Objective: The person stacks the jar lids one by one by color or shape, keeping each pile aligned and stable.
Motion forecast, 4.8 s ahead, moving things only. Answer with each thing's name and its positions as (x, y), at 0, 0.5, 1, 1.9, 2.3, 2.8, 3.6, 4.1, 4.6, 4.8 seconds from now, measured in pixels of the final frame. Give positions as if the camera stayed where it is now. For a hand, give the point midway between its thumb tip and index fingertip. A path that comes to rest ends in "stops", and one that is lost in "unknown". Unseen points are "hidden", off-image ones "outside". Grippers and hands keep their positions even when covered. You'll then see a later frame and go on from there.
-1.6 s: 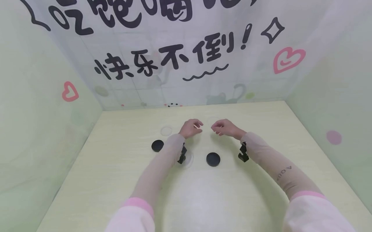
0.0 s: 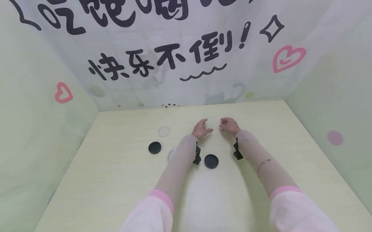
large translucent lid: (213, 122) (213, 124) (211, 126) (211, 130) (210, 130) (211, 130) (206, 128) (198, 129) (191, 133) (188, 135)
left hand: (210, 124) (209, 125) (207, 127) (206, 130) (206, 130) (205, 130) (201, 124) (192, 126) (184, 130) (181, 133)
right hand: (221, 123) (222, 124) (221, 126) (219, 128) (219, 127) (219, 128) (215, 123) (207, 125) (200, 130) (197, 132)

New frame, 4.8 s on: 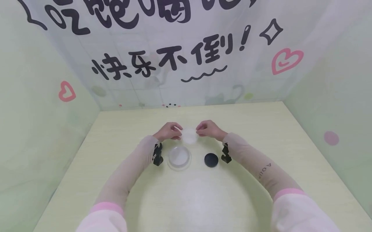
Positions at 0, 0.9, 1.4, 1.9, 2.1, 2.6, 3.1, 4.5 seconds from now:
large translucent lid: (189, 135) (181, 143) (178, 150) (178, 153) stops
left hand: (182, 133) (174, 138) (173, 145) (172, 149) (171, 149) (172, 150) (172, 150) (167, 138)
right hand: (198, 132) (187, 137) (186, 143) (184, 147) stops

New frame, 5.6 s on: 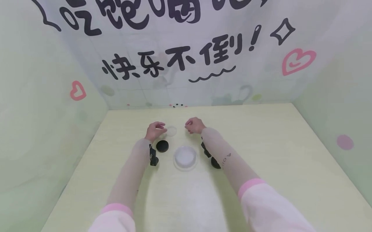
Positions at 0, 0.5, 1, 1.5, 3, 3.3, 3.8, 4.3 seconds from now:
small translucent lid: (171, 131) (171, 131) (172, 131) (175, 131) (181, 136) (181, 137) (182, 135) (184, 134)
left hand: (166, 128) (168, 130) (168, 131) (170, 132) (177, 135) (178, 135) (179, 133) (180, 131)
right hand: (186, 126) (180, 128) (179, 130) (179, 131) (186, 134) (186, 135) (188, 132) (189, 130)

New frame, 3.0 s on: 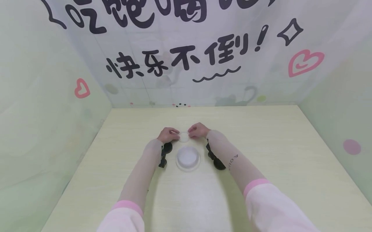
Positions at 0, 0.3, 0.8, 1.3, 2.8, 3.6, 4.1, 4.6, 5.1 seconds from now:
small translucent lid: (184, 137) (183, 137) (185, 135) (187, 134) (186, 147) (186, 151) stops
left hand: (180, 135) (180, 135) (182, 133) (183, 131) (183, 142) (183, 147) stops
right hand: (189, 134) (189, 135) (191, 132) (192, 130) (191, 142) (191, 147) stops

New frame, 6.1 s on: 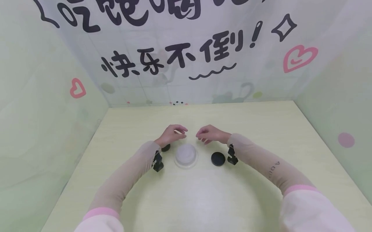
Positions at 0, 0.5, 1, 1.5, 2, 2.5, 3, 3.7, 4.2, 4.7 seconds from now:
black lid: (218, 159) (218, 159) (218, 159) (218, 159) (218, 159) (218, 158) (214, 153) (210, 146) stops
left hand: (187, 134) (202, 137) (213, 143) (216, 149) (216, 154) (215, 154) (211, 149) (207, 142) stops
right hand: (198, 137) (208, 137) (217, 143) (221, 149) (222, 152) (222, 153) (220, 149) (215, 143) stops

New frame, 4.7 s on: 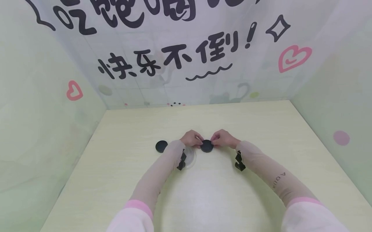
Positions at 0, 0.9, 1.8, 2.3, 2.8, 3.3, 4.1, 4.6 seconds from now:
black lid: (207, 146) (197, 135) (171, 136) (164, 139) (161, 143) stops
left hand: (204, 143) (194, 132) (167, 133) (159, 136) (156, 139) (156, 141) (156, 142) (155, 137)
right hand: (213, 143) (204, 133) (177, 132) (169, 135) (166, 139) (165, 141) (165, 141) (170, 135)

